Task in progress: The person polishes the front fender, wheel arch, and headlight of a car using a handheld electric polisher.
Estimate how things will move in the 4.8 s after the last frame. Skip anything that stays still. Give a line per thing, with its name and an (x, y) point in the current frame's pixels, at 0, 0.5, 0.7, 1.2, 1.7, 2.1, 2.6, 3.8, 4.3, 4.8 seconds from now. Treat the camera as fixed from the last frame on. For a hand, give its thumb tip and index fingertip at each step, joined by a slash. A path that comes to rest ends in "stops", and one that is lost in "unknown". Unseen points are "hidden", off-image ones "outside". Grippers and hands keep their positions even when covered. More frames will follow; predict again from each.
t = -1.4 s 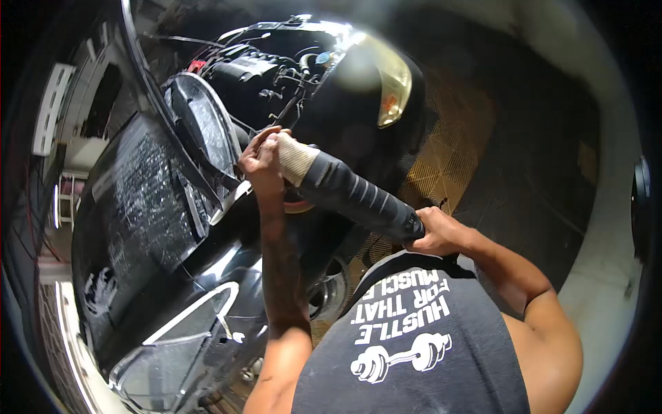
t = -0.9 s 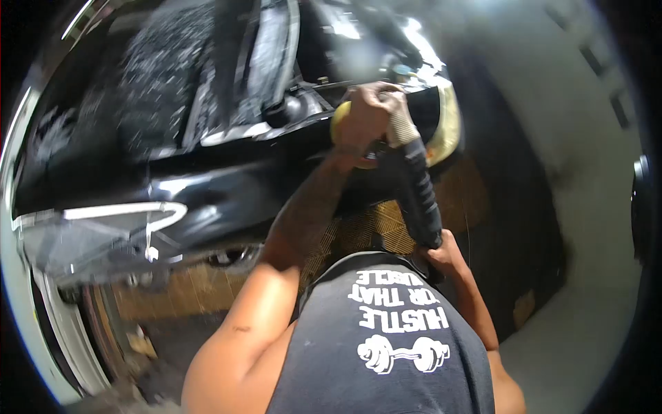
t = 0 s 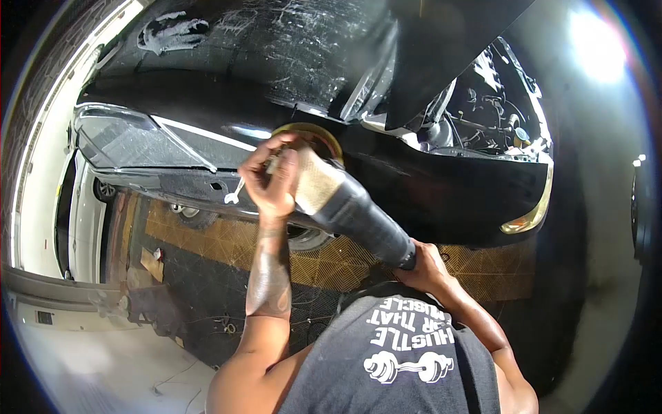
black electric polisher with yellow pad: (339, 205) (353, 182) (346, 176) (430, 206) (342, 185) (434, 216) (325, 205) (333, 226) (347, 229) (311, 214)
left hand: (298, 152)/(298, 136) (313, 126)/(313, 108) (299, 111)/(305, 97) (405, 148)/(409, 136) (285, 130)/(293, 110) (408, 163)/(413, 149) (285, 182)/(287, 161) (318, 214)/(325, 200) (338, 211)/(349, 194) (295, 198)/(304, 181)
right hand: (398, 269)/(400, 245) (409, 266)/(408, 244) (408, 266)/(406, 242) (458, 285)/(459, 265) (412, 265)/(411, 244) (460, 282)/(459, 263) (388, 264)/(392, 243) (345, 270)/(355, 252) (346, 278)/(356, 263) (326, 267)/(340, 248)

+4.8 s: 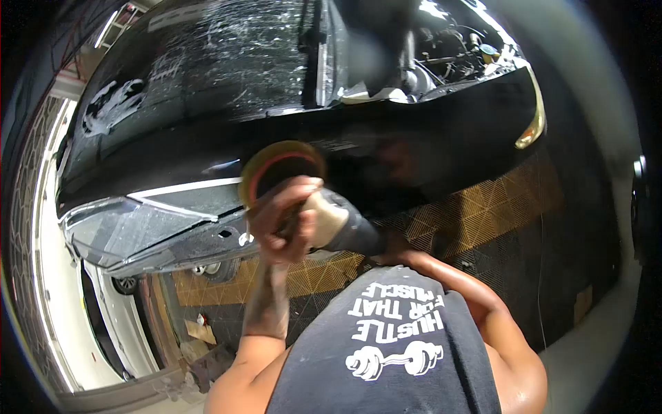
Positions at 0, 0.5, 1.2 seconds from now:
black electric polisher with yellow pad: (333, 217) (421, 195) (385, 209)
left hand: (312, 209)/(314, 186) (423, 163)/(429, 141) (369, 184)/(371, 159)
right hand: (369, 262)/(373, 238) (425, 256)/(426, 242) (418, 257)/(426, 243)

